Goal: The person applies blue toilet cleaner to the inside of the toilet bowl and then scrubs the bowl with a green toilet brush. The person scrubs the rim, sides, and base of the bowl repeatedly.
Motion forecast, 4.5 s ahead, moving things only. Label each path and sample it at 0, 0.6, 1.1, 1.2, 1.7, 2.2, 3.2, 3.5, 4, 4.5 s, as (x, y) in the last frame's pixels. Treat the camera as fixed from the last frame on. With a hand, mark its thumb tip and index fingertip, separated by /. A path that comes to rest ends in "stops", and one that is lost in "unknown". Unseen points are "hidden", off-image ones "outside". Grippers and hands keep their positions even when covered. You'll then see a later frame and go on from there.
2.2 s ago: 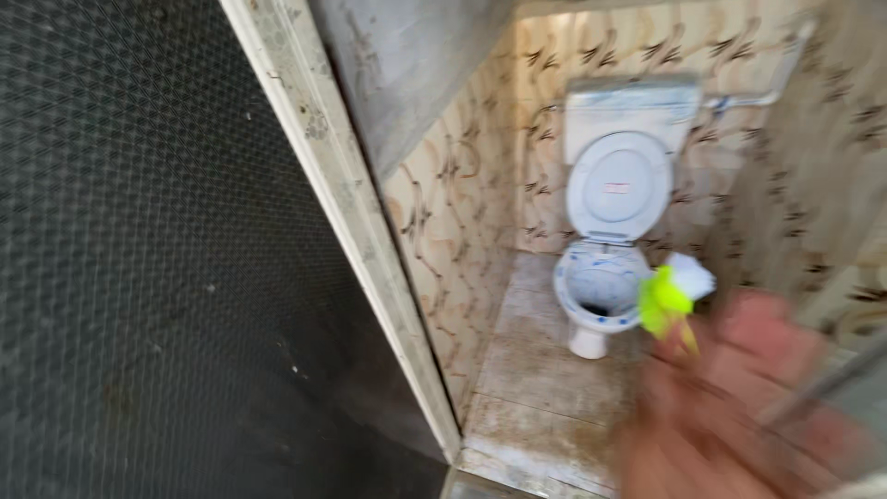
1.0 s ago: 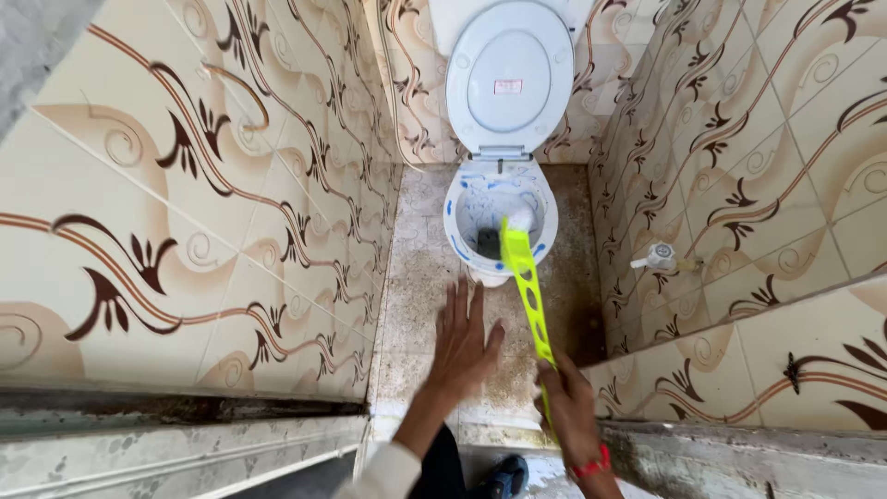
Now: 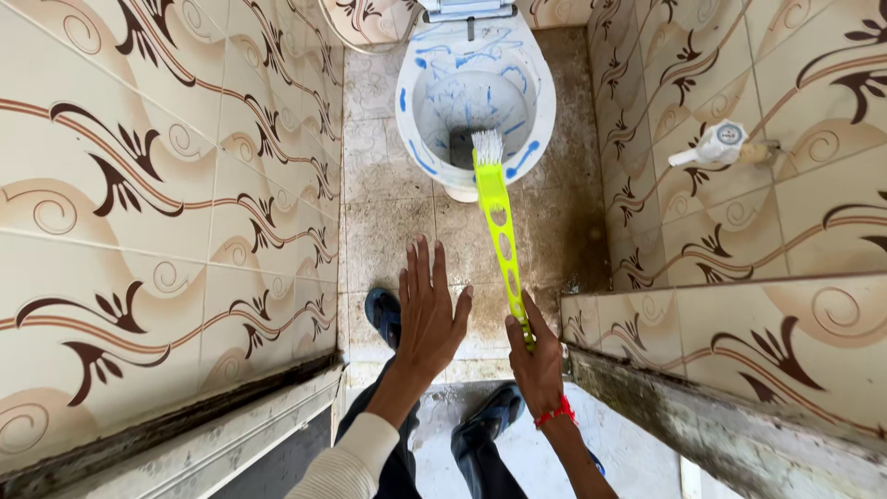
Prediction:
neon green toilet brush: (503, 238) (487, 258) (527, 247) (522, 246) (505, 247) (523, 238) (502, 216) (528, 215) (490, 221) (508, 228)
left hand: (468, 289)/(436, 244) (467, 289)/(435, 247) (465, 290)/(434, 249) (465, 291)/(434, 250) (470, 290)/(436, 248) (482, 270)/(453, 227) (477, 265)/(454, 220) (471, 271)/(445, 227) (445, 291)/(423, 251) (445, 288)/(426, 248)
right hand: (509, 319)/(525, 290) (511, 339)/(523, 311) (529, 324)/(541, 300) (527, 327)/(539, 304) (528, 327)/(535, 301) (540, 317)/(549, 288) (519, 291)/(531, 266) (529, 284)/(542, 259) (506, 285)/(517, 262) (517, 289)/(527, 266)

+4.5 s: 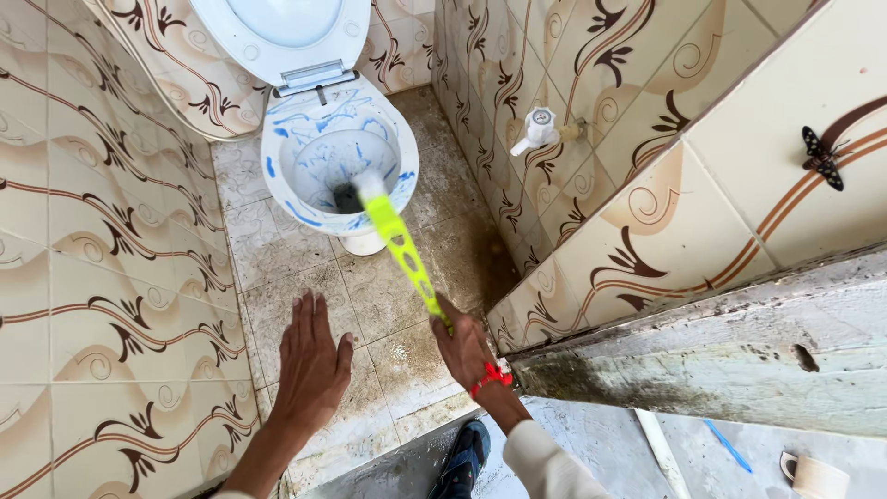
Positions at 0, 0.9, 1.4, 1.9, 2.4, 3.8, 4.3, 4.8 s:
neon green toilet brush: (405, 252) (396, 230) (406, 242) (411, 269) (402, 269) (336, 242) (318, 236) (325, 228)
left hand: (348, 335)/(318, 297) (346, 327)/(315, 284) (359, 301)/(318, 257) (352, 315)/(313, 276) (347, 296)/(309, 263) (306, 274)/(273, 246) (329, 277)/(309, 258) (361, 277)/(355, 269)
right hand: (432, 316)/(438, 290) (415, 292)/(422, 272) (427, 304)/(436, 283) (439, 338)/(445, 311) (434, 330)/(439, 300) (367, 301)/(377, 278) (346, 292)/(358, 268) (373, 302)/(368, 281)

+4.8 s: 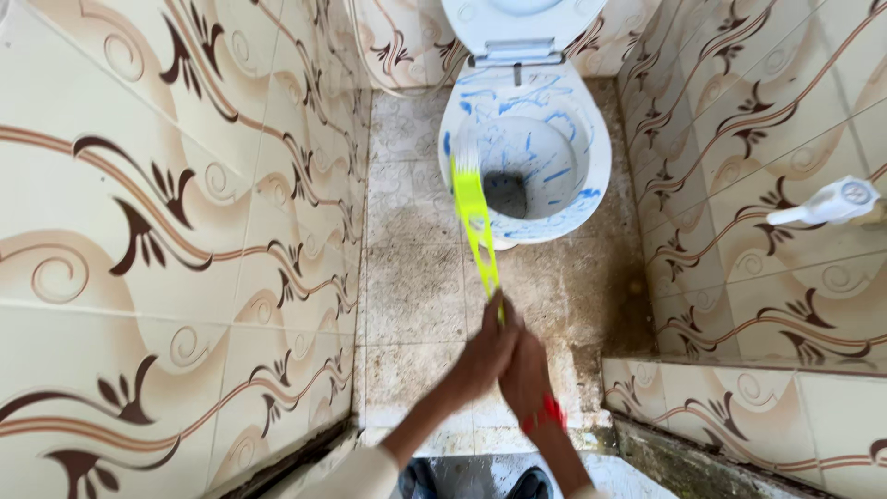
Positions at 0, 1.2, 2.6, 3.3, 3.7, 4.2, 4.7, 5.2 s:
neon green toilet brush: (480, 236) (465, 194) (535, 127) (557, 118) (564, 109) (554, 107) (508, 111) (488, 95)
left hand: (514, 310)/(494, 288) (490, 251)/(484, 234) (465, 199)/(452, 156) (467, 190)/(456, 145) (463, 189)/(450, 144) stops
right hand: (508, 333)/(504, 305) (496, 277)/(492, 257) (535, 186)/(545, 168) (545, 182)/(555, 167) (559, 175)/(569, 157) (551, 167)/(559, 149) (526, 181)/(530, 158) (520, 168)/(521, 138)

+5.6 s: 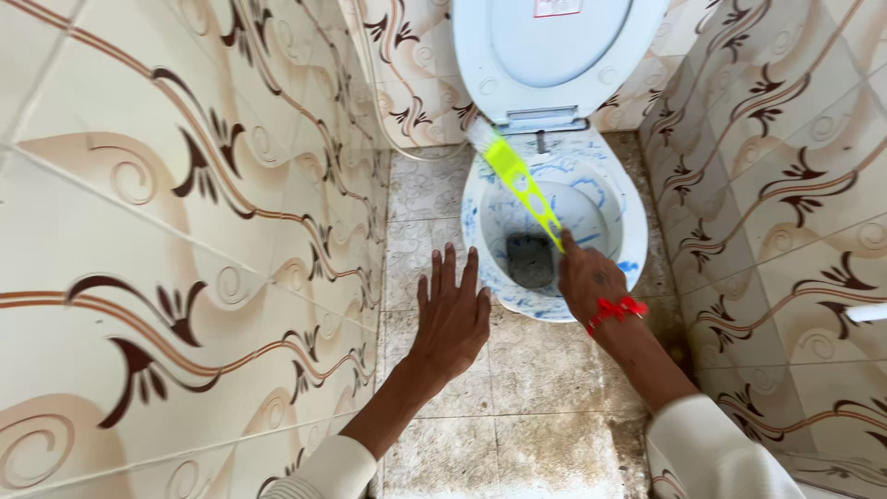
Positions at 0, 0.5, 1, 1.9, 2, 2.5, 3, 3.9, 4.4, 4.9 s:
neon green toilet brush: (527, 191) (503, 207) (523, 195) (611, 194) (613, 182) (601, 204) (536, 197) (506, 275) (529, 382) (569, 407)
left hand: (488, 290)/(472, 247) (500, 372)/(489, 333) (488, 409)/(488, 360) (504, 280)/(486, 251) (496, 278)/(478, 253) (489, 288)/(468, 263) (483, 303)/(463, 272) (474, 353)/(454, 318) (506, 384)/(486, 341) (543, 412)/(523, 368)
right hand: (564, 251)/(567, 223) (535, 269)/(535, 246) (565, 260)/(564, 239) (610, 223)/(609, 223) (609, 204)/(604, 211) (599, 264)/(614, 251) (563, 265)/(569, 244) (537, 354)/(537, 327) outside/(578, 467) outside

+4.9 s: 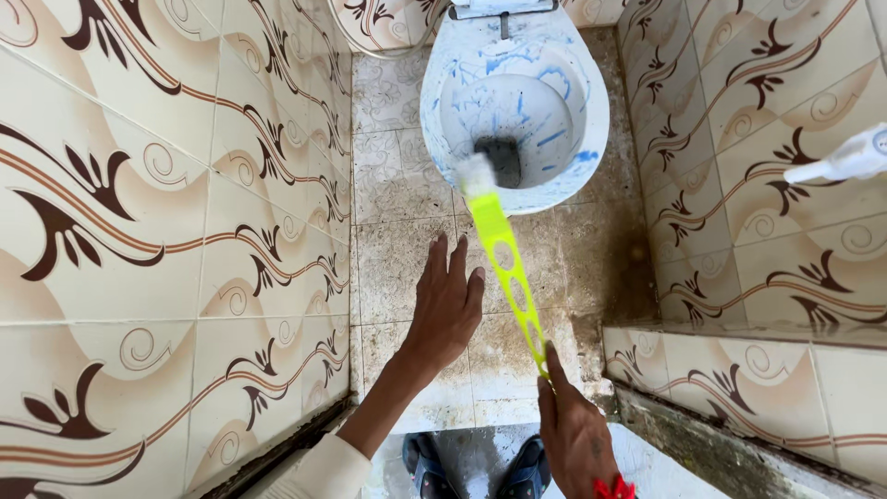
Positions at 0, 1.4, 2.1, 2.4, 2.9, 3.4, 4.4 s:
neon green toilet brush: (510, 272) (602, 224) (607, 216) (587, 178) (599, 164) (577, 161) (584, 180)
left hand: (480, 271)/(463, 237) (518, 276)/(504, 244) (530, 266)/(504, 229) (535, 262)/(510, 225) (536, 212)/(512, 175) (514, 209)/(493, 174) (494, 219)/(471, 187)
right hand: (549, 386)/(561, 349) (617, 331)/(621, 296) (620, 303)/(631, 273) (601, 252)/(605, 236) (611, 242)/(617, 223) (603, 246)/(607, 208) (638, 231)/(644, 212)

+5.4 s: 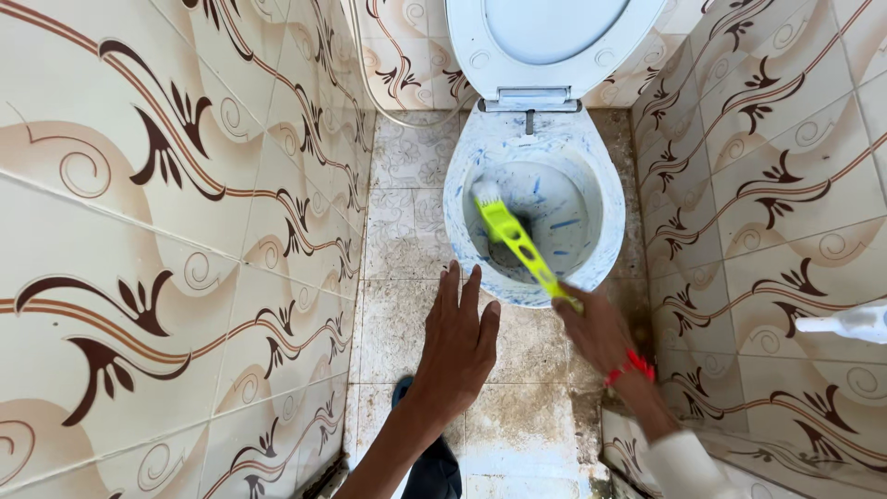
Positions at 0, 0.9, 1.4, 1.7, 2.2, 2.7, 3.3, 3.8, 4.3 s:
neon green toilet brush: (527, 249) (508, 243) (500, 258) (527, 281) (533, 305) (532, 309) (530, 296) (553, 286) (551, 290)
left hand: (492, 311)/(472, 271) (479, 304)/(463, 264) (478, 299)/(461, 263) (476, 306)/(459, 266) (479, 315)/(464, 277) (498, 341)/(490, 317) (515, 356)/(507, 326) (498, 346)/(485, 305) (491, 333)/(478, 292)
right hand: (557, 296)/(559, 279) (513, 267)/(504, 284) (515, 280)/(512, 301) (545, 301)/(539, 322) (558, 337)/(550, 326) (572, 349)/(562, 336) (563, 333)/(556, 326) (576, 294)/(575, 313) (566, 292)/(571, 316)

